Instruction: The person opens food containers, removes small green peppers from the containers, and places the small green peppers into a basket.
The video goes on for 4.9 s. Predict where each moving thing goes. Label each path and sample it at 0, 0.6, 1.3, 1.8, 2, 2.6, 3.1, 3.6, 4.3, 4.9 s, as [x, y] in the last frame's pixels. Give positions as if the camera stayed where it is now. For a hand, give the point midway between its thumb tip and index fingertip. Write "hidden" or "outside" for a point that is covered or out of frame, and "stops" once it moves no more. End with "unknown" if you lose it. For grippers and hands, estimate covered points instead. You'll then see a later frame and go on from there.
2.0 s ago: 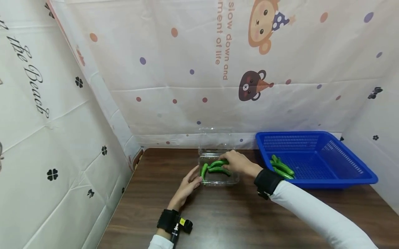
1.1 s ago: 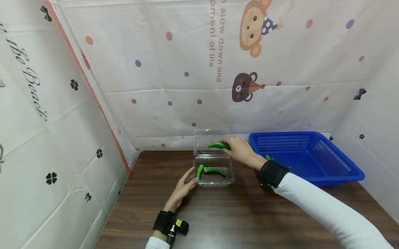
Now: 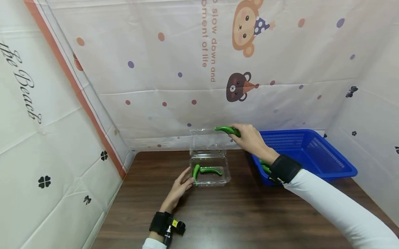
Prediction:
small green pepper: [229, 130] [234, 128] [244, 127] [253, 125] [254, 125] [257, 124] [264, 125] [270, 126] [275, 127] [281, 130]
right hand: [230, 133] [235, 132] [246, 129] [255, 127] [256, 127] [260, 127] [266, 127] [273, 129] [278, 131] [285, 133]

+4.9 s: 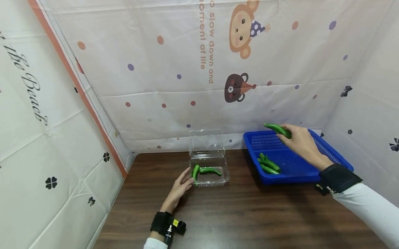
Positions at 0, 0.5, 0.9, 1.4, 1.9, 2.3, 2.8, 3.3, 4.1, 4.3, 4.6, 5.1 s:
small green pepper: [278, 129] [282, 132] [283, 135] [281, 139] [280, 143] [277, 149] [275, 152] [275, 154] [271, 157] [270, 157] [268, 158] [267, 159]
right hand: [282, 132] [287, 136] [287, 139] [285, 144] [285, 149] [283, 154] [281, 158] [281, 160] [280, 163] stops

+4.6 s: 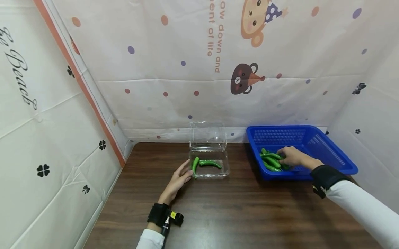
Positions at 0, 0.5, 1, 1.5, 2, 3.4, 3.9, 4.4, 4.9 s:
right hand: [281, 161] [281, 161] [280, 157] [281, 146] [265, 133] [226, 129] [219, 141] [214, 149] [209, 151]

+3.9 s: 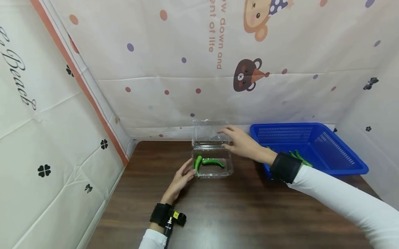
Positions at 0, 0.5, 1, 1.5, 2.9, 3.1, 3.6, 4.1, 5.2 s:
small green pepper: [213, 162] [213, 162] [213, 162] [213, 162] [209, 167] [209, 167] [209, 162] [212, 148] [224, 131]
right hand: [221, 141] [216, 149] [211, 150] [208, 160] [211, 168] [211, 168] [211, 164] [215, 151] [227, 132]

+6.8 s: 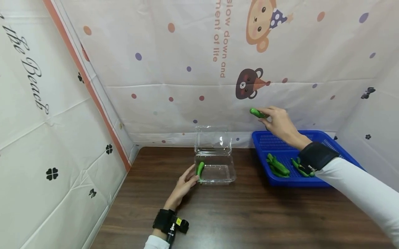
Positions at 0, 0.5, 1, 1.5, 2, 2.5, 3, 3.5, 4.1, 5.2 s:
small green pepper: [258, 113] [265, 114] [270, 115] [275, 120] [280, 125] [283, 130] [282, 137] [281, 144] [278, 151] [273, 163]
right hand: [261, 115] [267, 115] [272, 117] [278, 122] [283, 126] [285, 131] [285, 139] [283, 146] [279, 154] [275, 166]

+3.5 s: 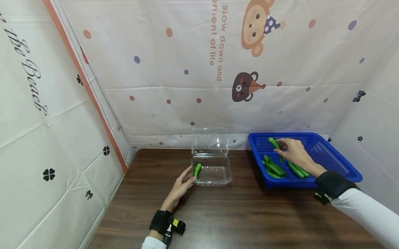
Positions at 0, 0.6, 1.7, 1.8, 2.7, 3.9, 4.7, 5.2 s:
small green pepper: [276, 145] [273, 152] [268, 164] [268, 165] [270, 170] stops
right hand: [278, 148] [274, 155] [270, 167] [270, 168] [270, 155] [257, 143] [250, 145] [245, 142]

